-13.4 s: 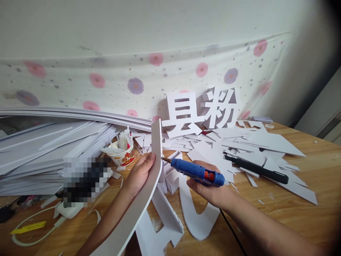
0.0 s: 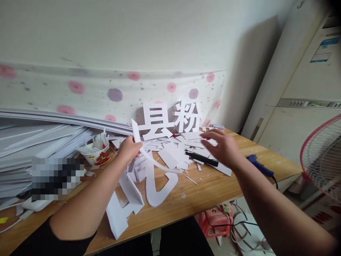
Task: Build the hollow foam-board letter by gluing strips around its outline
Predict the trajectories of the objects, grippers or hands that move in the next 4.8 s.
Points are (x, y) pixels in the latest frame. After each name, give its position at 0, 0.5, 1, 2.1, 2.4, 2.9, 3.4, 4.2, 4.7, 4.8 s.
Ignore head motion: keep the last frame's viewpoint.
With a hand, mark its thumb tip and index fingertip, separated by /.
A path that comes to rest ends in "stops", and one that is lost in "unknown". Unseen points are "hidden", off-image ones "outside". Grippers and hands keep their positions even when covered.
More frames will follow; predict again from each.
long bendable white foam strip: (148, 156) (160, 145) (175, 156) (167, 184) (162, 191) (163, 187) (154, 198) (154, 197) (155, 195) (155, 195)
left hand: (144, 146)/(140, 142) (161, 142)/(156, 137) (133, 149)/(123, 158) (140, 168)/(143, 169) (145, 171)/(151, 168) (147, 169)/(146, 171) (145, 172)/(149, 174) (143, 175)/(146, 178) stops
right hand: (200, 143)/(198, 139) (169, 151)/(168, 151) (178, 158)/(186, 159) (164, 181)/(174, 187) (156, 186)/(166, 194) (166, 189)/(169, 176) (154, 198)/(160, 200) (156, 197)/(163, 202) (158, 191)/(164, 201) (158, 191)/(165, 200)

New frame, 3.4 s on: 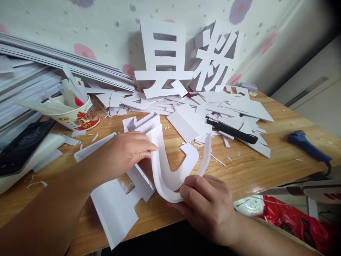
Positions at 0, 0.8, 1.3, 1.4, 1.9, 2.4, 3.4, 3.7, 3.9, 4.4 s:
long bendable white foam strip: (173, 196) (173, 197) (176, 193) (175, 192) (177, 185) (176, 174) (171, 176) (170, 177) (169, 175) (168, 171)
partly built hollow white foam letter: (137, 171) (137, 171) (137, 171) (137, 171) (139, 166) (134, 159) (133, 157) (133, 158) (133, 157) (130, 158)
left hand: (153, 151)/(158, 153) (149, 156)/(155, 160) (151, 155)/(154, 161) (151, 154)/(154, 161) (151, 152)/(153, 158) (144, 135)/(148, 134) (140, 137)/(152, 135) (140, 140)/(153, 141) (145, 143)/(153, 142) (149, 146)/(152, 143)
right hand: (174, 198)/(182, 198) (178, 200)/(186, 198) (182, 191)/(188, 196) (182, 190)/(188, 194) (182, 182)/(188, 183) (182, 175)/(192, 178) (174, 174)/(187, 181) (172, 176)/(186, 183) (173, 175)/(185, 179) (170, 172)/(183, 170)

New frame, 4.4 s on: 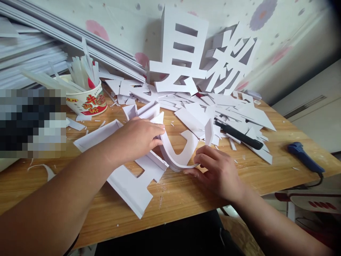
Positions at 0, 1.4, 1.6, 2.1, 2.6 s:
left hand: (162, 140)/(163, 137) (173, 155)/(164, 155) (174, 155)/(163, 155) (186, 164)/(164, 155) (182, 163)/(163, 156)
right hand: (186, 167)/(196, 167) (184, 169)/(191, 165) (184, 168)/(191, 165) (187, 163)/(189, 160) (190, 154)/(194, 152)

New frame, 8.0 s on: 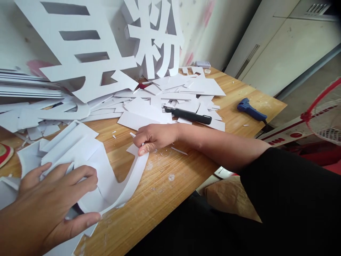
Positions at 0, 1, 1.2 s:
long bendable white foam strip: (115, 200) (127, 187) (127, 186)
partly built hollow white foam letter: (59, 185) (45, 214) (49, 212)

